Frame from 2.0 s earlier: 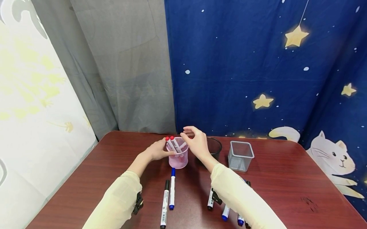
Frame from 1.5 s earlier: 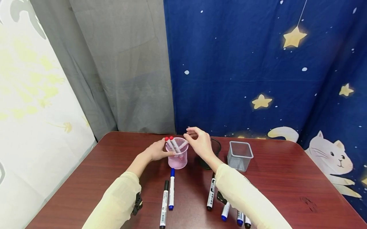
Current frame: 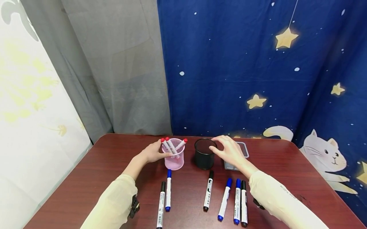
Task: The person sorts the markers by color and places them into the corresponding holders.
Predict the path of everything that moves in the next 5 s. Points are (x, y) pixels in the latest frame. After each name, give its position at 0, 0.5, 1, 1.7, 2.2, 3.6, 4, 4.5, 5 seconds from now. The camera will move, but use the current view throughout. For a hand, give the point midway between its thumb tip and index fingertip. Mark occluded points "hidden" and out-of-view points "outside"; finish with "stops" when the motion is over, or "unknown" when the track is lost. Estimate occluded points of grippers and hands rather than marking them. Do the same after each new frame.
black marker: (161, 205) (161, 205) (161, 205) (161, 205) (161, 205) (161, 206) (158, 211) (159, 213) (165, 214)
left hand: (164, 149) (164, 149) (165, 149) (158, 158) (158, 175) (159, 210) (159, 214) (159, 217) (164, 216)

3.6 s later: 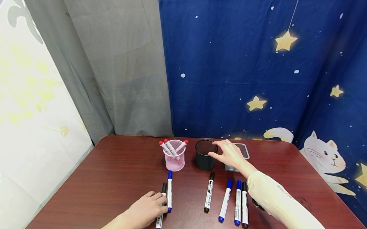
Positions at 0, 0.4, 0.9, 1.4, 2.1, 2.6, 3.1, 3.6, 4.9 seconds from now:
black marker: (162, 207) (159, 211) (161, 213) (166, 214) (180, 207) (192, 196) (194, 178) (196, 165) (199, 138)
left hand: (160, 210) (160, 214) (160, 217) (166, 216) (182, 210) (191, 197) (194, 179) (195, 164) (198, 136)

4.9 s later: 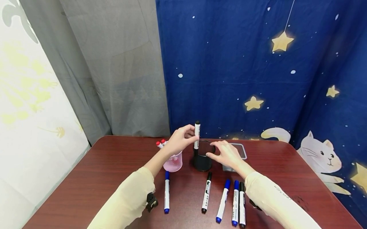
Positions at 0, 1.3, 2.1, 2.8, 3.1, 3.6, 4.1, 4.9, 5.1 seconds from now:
black marker: (197, 138) (199, 148) (206, 150) stops
black marker: (206, 193) (206, 193) (206, 193) (206, 193) (206, 193) (206, 193) (207, 193) (202, 197) (202, 199)
left hand: (195, 136) (197, 136) (197, 144) (205, 183) (205, 198) (198, 204) (204, 205) (200, 208) (201, 209)

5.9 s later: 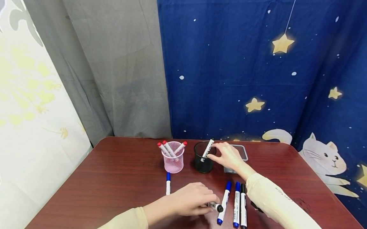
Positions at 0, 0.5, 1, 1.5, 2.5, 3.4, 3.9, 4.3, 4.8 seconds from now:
black marker: (210, 205) (210, 192) (205, 180) (202, 171) (202, 152) (201, 141) (202, 140) (203, 140) (210, 154)
left hand: (212, 208) (211, 192) (206, 175) (203, 165) (201, 144) (199, 134) (200, 131) (201, 131) (201, 135)

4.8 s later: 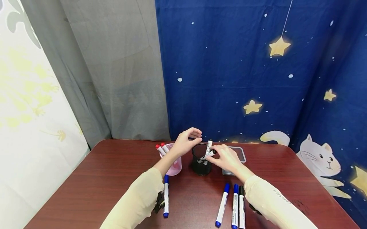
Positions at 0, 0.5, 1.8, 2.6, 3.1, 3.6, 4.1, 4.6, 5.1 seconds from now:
black marker: (242, 209) (242, 209) (242, 209) (241, 208) (241, 210) (238, 212) (239, 215) (235, 217) (230, 219)
left hand: (199, 137) (201, 147) outside outside outside outside outside outside (231, 219)

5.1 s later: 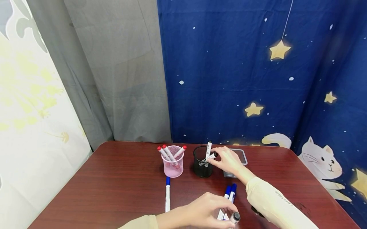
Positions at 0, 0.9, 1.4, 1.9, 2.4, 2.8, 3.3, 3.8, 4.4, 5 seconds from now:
black marker: (231, 220) (212, 181) (206, 156) (202, 147) (201, 144) (202, 143) (203, 149) (205, 160) stops
left hand: (232, 220) (212, 170) (205, 145) (201, 136) (200, 133) (200, 132) (202, 136) (201, 140) (199, 174) (191, 208)

